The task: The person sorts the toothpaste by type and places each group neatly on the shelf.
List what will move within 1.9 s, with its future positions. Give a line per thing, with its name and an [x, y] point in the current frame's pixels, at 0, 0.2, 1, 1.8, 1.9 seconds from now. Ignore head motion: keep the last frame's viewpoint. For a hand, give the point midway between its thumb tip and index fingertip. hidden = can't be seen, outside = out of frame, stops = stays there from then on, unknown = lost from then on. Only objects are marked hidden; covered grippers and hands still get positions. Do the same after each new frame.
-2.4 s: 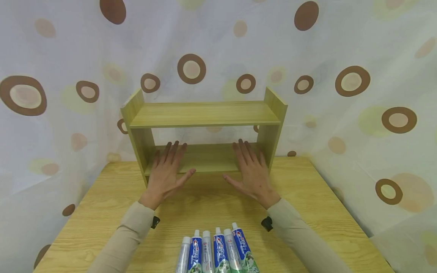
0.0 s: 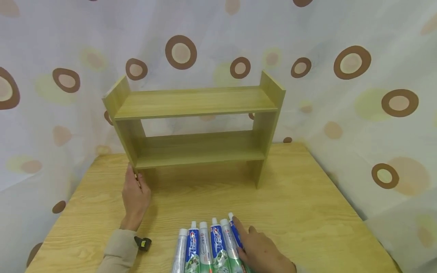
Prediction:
blue and green Crest toothpaste tube: [239, 240] [239, 241] [242, 235] [244, 218] [247, 214]
right hand: [239, 229] [240, 232] [239, 222] [245, 206] [246, 203]

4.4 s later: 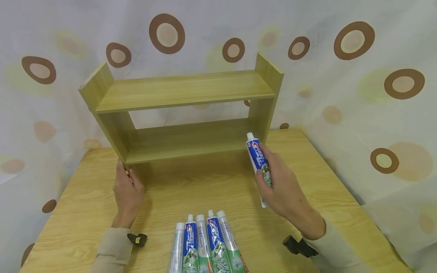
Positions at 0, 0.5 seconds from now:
blue and green Crest toothpaste tube: [262, 166] [263, 156]

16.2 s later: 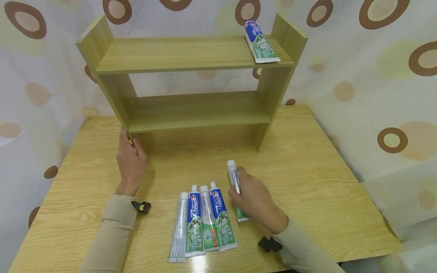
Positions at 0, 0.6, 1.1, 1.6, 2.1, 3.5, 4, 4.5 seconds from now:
silver and green toothpaste tube: [237, 190] [237, 170] [237, 163] [232, 147] [234, 134] [228, 92] [231, 113] [240, 114]
right hand: [238, 176] [237, 157] [237, 148] [233, 131] [235, 118] [229, 78] [231, 97] [240, 100]

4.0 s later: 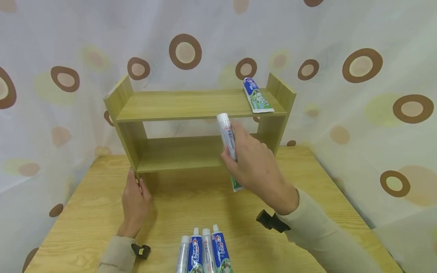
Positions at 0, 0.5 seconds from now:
right hand: [231, 137] [241, 139]

